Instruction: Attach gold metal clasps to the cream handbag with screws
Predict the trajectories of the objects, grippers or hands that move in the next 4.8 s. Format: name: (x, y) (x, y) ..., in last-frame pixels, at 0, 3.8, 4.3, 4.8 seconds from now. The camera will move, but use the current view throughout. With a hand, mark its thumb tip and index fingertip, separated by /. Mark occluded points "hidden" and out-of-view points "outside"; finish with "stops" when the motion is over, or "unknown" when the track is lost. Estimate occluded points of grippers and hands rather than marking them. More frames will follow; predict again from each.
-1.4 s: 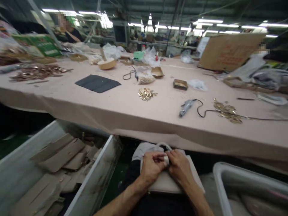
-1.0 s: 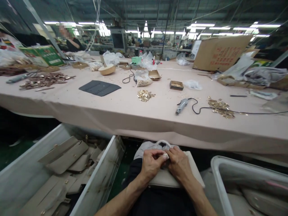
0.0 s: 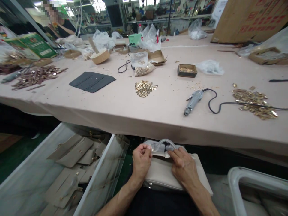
cream handbag: (169, 172) (191, 159) (179, 161) (177, 162)
gold metal clasp: hidden (234, 113) (181, 151) (178, 155)
left hand: (151, 145)/(151, 151) (181, 151)/(172, 151) (179, 154)/(176, 151) (177, 154)/(176, 152)
right hand: (177, 158)/(168, 153) (241, 113)/(239, 115) (182, 149)/(180, 147) (178, 150)/(177, 149)

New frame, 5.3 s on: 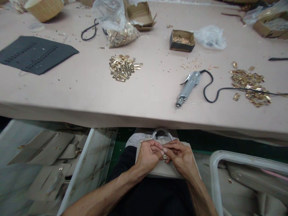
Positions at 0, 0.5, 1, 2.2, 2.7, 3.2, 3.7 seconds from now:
gold metal clasp: (165, 155) (165, 153) (168, 152) (168, 148) (168, 146) stops
left hand: (165, 153)/(163, 149) (167, 151)/(164, 148) (170, 150)/(171, 149) (172, 146)/(174, 147) (170, 148)/(173, 144) (170, 141)/(169, 144) (168, 150)/(171, 143)
right hand: (164, 149)/(163, 148) (167, 153)/(164, 148) (171, 148)/(170, 154) (170, 141)/(169, 146) (171, 140)/(170, 144) stops

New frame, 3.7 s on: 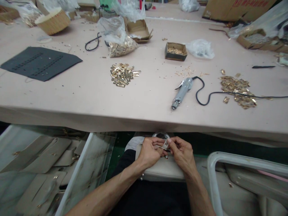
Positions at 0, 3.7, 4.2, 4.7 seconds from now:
gold slotted backing plate: hidden hidden (120, 83) (116, 79)
right hand: (169, 140)/(167, 144) (119, 83)/(120, 79) (123, 83)/(123, 83) (121, 80)/(120, 82)

